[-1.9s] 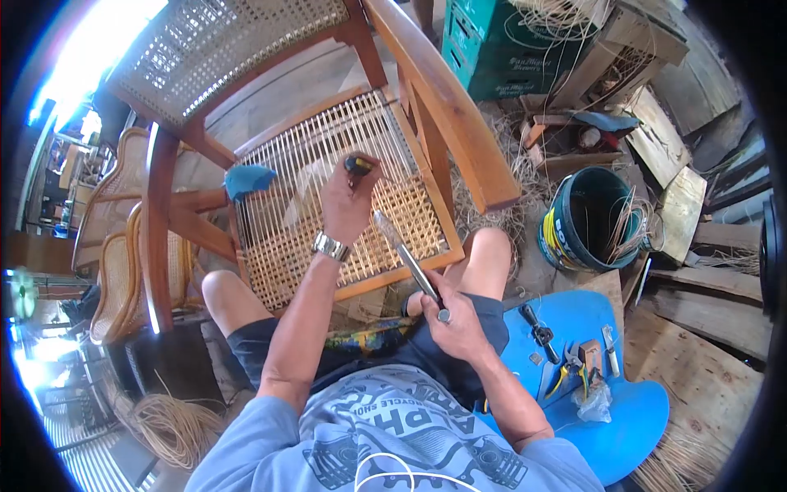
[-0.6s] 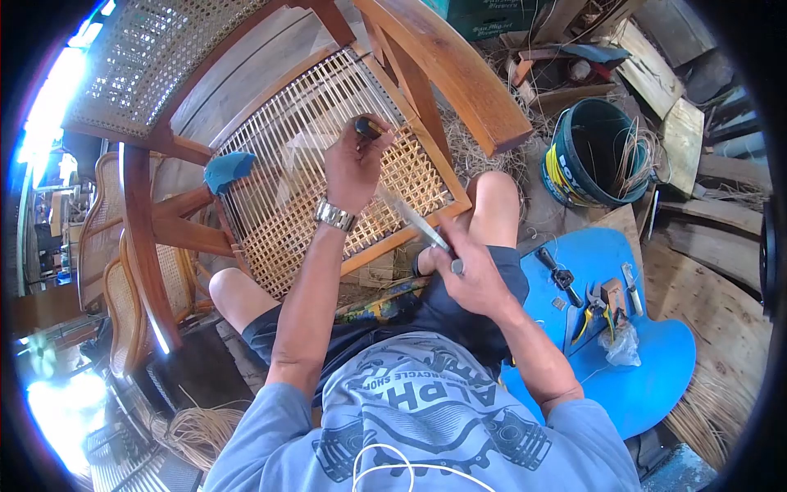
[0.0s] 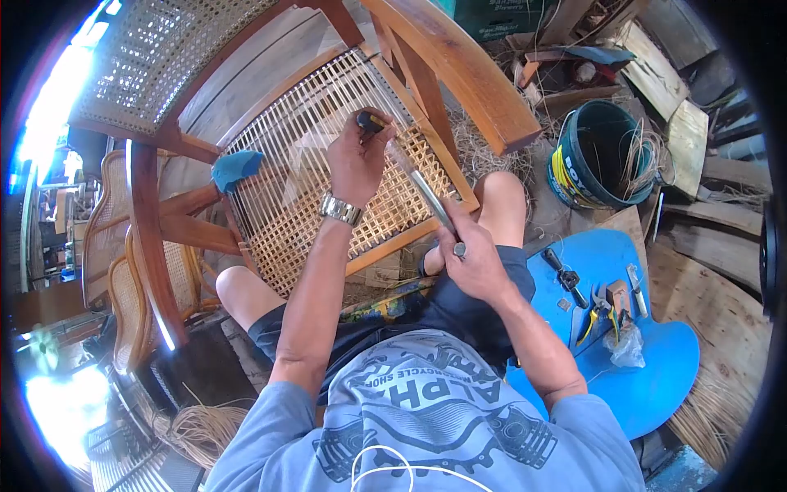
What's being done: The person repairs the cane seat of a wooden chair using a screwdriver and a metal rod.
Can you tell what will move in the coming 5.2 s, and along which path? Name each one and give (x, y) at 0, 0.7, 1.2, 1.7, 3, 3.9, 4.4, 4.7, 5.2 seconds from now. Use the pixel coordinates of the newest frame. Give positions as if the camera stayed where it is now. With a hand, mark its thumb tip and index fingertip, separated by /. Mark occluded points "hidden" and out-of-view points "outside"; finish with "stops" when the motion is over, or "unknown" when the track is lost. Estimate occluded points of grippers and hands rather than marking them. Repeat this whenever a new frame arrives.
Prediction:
black and yellow screwdriver: (374, 122) (377, 132) (382, 129) (374, 141) (362, 118) (360, 121) (375, 123) (376, 127) (380, 141)
metal rod: (427, 193) (426, 243) (444, 220) (429, 255) (421, 218) (414, 222) (467, 204) (477, 178) (476, 228)
left hand: (391, 130)/(385, 120) (393, 145)/(385, 132) (397, 144)/(388, 132) (395, 151)/(389, 140) (379, 120)/(370, 116) (379, 126)/(371, 118) (393, 131)/(388, 123) (396, 131)/(391, 122) (396, 148)/(393, 137)
right hand: (437, 241)/(433, 207) (449, 270)/(440, 238) (463, 253)/(460, 223) (456, 281)/(445, 251) (443, 247)/(436, 217) (432, 249)/(427, 215) (478, 243)/(480, 213) (487, 224)/(487, 193) (495, 268)/(494, 237)

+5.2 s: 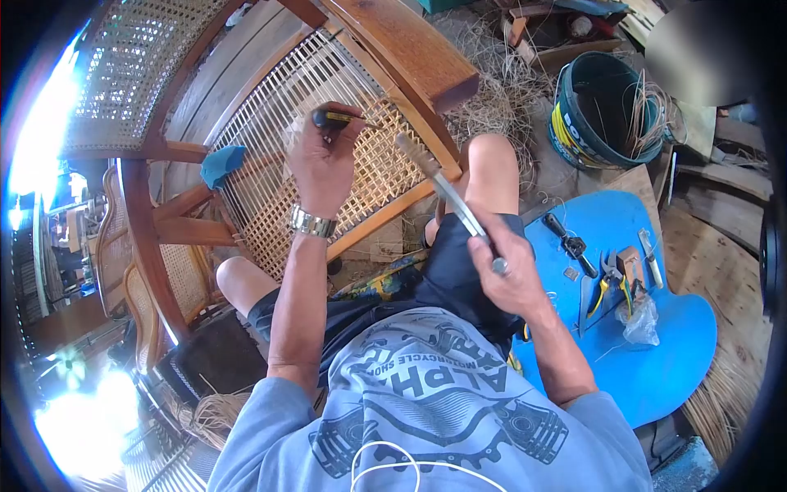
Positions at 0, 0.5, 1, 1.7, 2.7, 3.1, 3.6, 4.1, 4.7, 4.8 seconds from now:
black and yellow screwdriver: (337, 118) (351, 129) (356, 126) (357, 145) (320, 128) (306, 122) (348, 112) (322, 108) (310, 122) (312, 121)
metal rod: (451, 197) (415, 229) (430, 223) (431, 253) (410, 212) (408, 199) (462, 161) (395, 199) (384, 208) (381, 213)
left hand: (356, 123)/(350, 112) (370, 136)/(362, 126) (376, 132)/(366, 121) (375, 152)/(367, 142) (341, 129)/(333, 124) (328, 120)/(322, 114) (362, 119)/(354, 106) (338, 109)/(332, 99) (329, 121)/(319, 111) (328, 122)/(322, 113)
right hand: (476, 239)/(473, 205) (440, 257)/(427, 225) (460, 255)/(448, 224) (457, 283)/(449, 251) (440, 242)/(431, 211) (436, 237)/(434, 208) (467, 202)/(476, 172) (423, 237)/(416, 205) (407, 242)/(399, 208) (402, 246)/(395, 212)

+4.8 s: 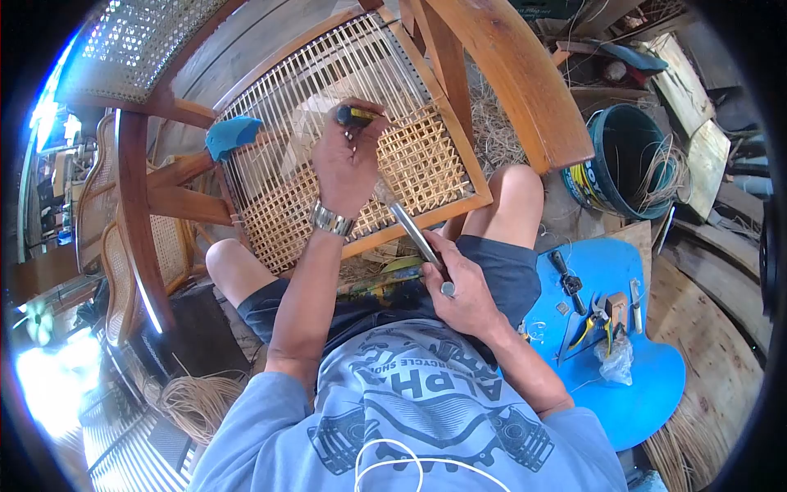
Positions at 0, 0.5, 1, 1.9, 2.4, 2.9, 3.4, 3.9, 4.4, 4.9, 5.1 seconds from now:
black and yellow screwdriver: (359, 116) (379, 98) (364, 93) (374, 99) (387, 114) (381, 116) (373, 114) (388, 125) (400, 125) (392, 133) (389, 122)
metal rod: (412, 230) (400, 225) (409, 195) (418, 197) (414, 240) (418, 244) (424, 242) (416, 252) (427, 243) (440, 234) (448, 242)
left hand: (377, 121)/(373, 110) (398, 108)/(391, 98) (385, 99)/(379, 91) (392, 107)/(385, 99) (406, 125)/(403, 115) (403, 125)/(397, 115) (395, 123)/(392, 113) (408, 137)/(403, 124) (417, 137)/(411, 123) (413, 147)/(409, 131) (411, 139)/(407, 126)
right hand: (428, 268)/(427, 232) (423, 252)/(421, 214) (415, 242)/(421, 202) (424, 248)/(427, 211) (437, 269)/(437, 233) (435, 280)/(432, 242) (443, 284)/(442, 249) (434, 291)/(431, 255) (445, 277)/(446, 239) (457, 281)/(460, 245) (468, 288)/(470, 254)

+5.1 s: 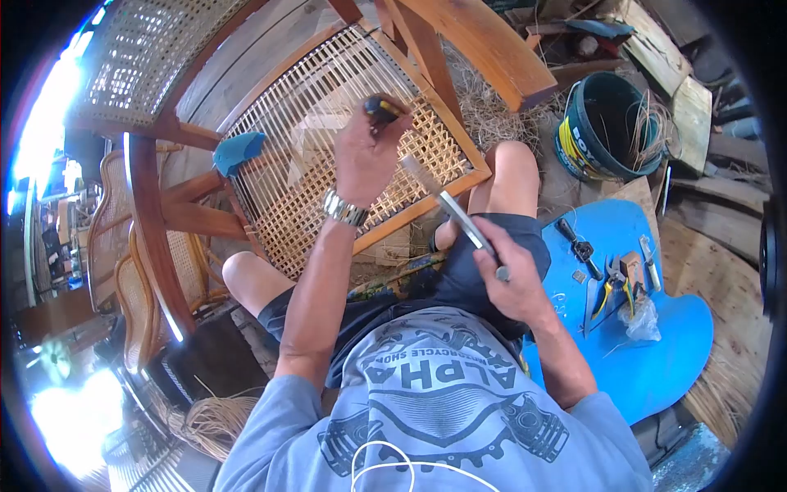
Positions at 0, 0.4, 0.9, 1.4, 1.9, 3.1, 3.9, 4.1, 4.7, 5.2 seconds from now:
black and yellow screwdriver: (385, 109) (382, 100) (390, 125) (345, 114) (374, 103) (358, 98) (348, 91) (364, 90) stops
metal rod: (455, 212) (506, 168) (481, 209) (474, 207) (443, 210) (432, 204) (418, 195) (414, 191) (417, 200) (433, 171)
left hand: (407, 122)/(401, 110) (399, 110)/(394, 101) (408, 134)/(404, 125) (367, 118)/(360, 110) (391, 111)/(382, 100) (379, 105)/(367, 97) (371, 94)/(358, 87) (383, 95)/(370, 88) (384, 100)/(374, 92) (387, 98)/(377, 89)
right hand: (482, 251)/(477, 220) (514, 200)/(512, 176) (508, 247)/(501, 217) (499, 247)/(497, 215) (467, 239)/(461, 211) (457, 233)/(450, 207) (440, 227)/(435, 195) (434, 212)/(428, 180) (438, 227)/(432, 197) (457, 210)/(455, 178)

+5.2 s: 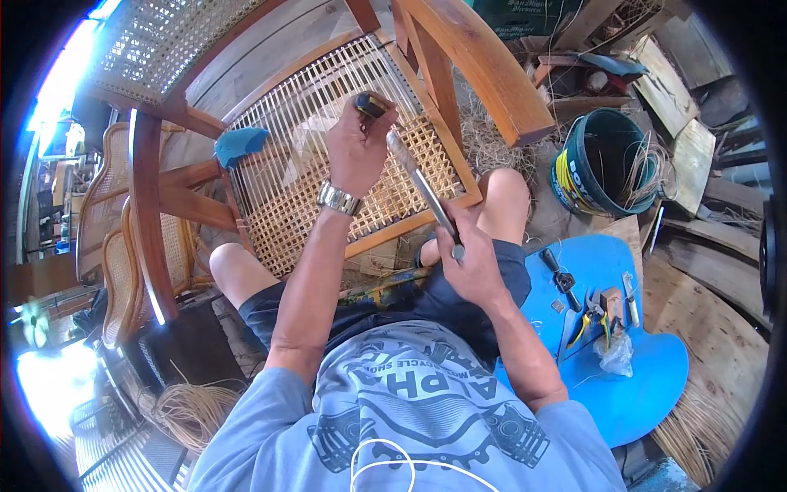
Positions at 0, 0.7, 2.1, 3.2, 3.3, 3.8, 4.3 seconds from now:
black and yellow screwdriver: (374, 106) (383, 100) (374, 108) (374, 114) (382, 119) (384, 128) (380, 129)
metal rod: (425, 191) (449, 171) (395, 223) (481, 180) (480, 181) (431, 208) (462, 221)
left hand: (392, 114)/(383, 105) (403, 110)/(393, 102) (392, 119)/(384, 111) (392, 123)/(386, 112) (398, 132)/(395, 122) stops
right hand: (444, 231)/(447, 200) (465, 211)/(465, 181) (421, 244)/(416, 216) (488, 217)/(493, 190) (488, 222)/(492, 193) (446, 247)/(446, 218) (476, 260)/(477, 231)

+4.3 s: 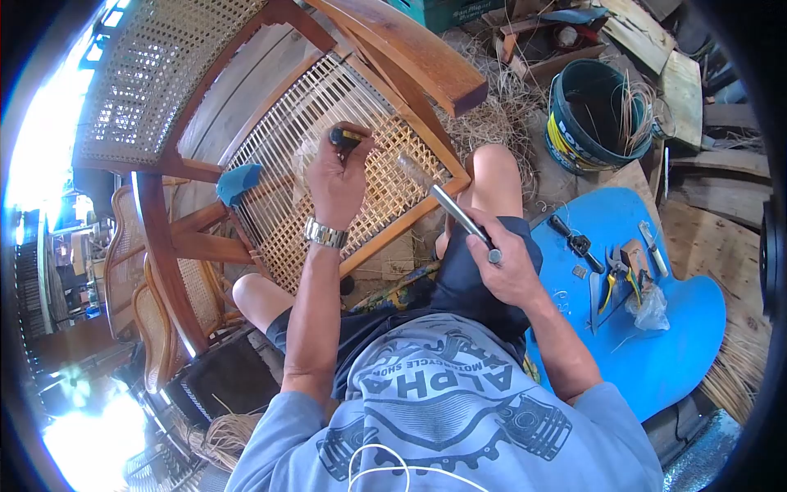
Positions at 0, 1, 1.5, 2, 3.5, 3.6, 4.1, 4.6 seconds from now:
black and yellow screwdriver: (349, 138) (345, 142) (345, 134) (324, 127) (324, 118) (331, 118) (327, 125) (336, 112)
metal rod: (449, 204) (421, 226) (411, 216) (400, 212) (389, 202) (389, 201) (389, 203) (392, 194)
left hand: (367, 140)/(361, 132) (364, 148)/(354, 140) (361, 137)/(354, 132) (344, 126)/(334, 124) (344, 124)/(332, 118) (348, 117)/(337, 111) (343, 129)/(333, 125) (355, 116)/(342, 110)
right hand: (471, 239)/(467, 211) (452, 253)/(443, 229) (434, 237)/(425, 214) (426, 235)/(416, 212) (411, 228)/(407, 201) (406, 226)/(403, 198) (410, 231)/(407, 204) (411, 222)/(408, 193)

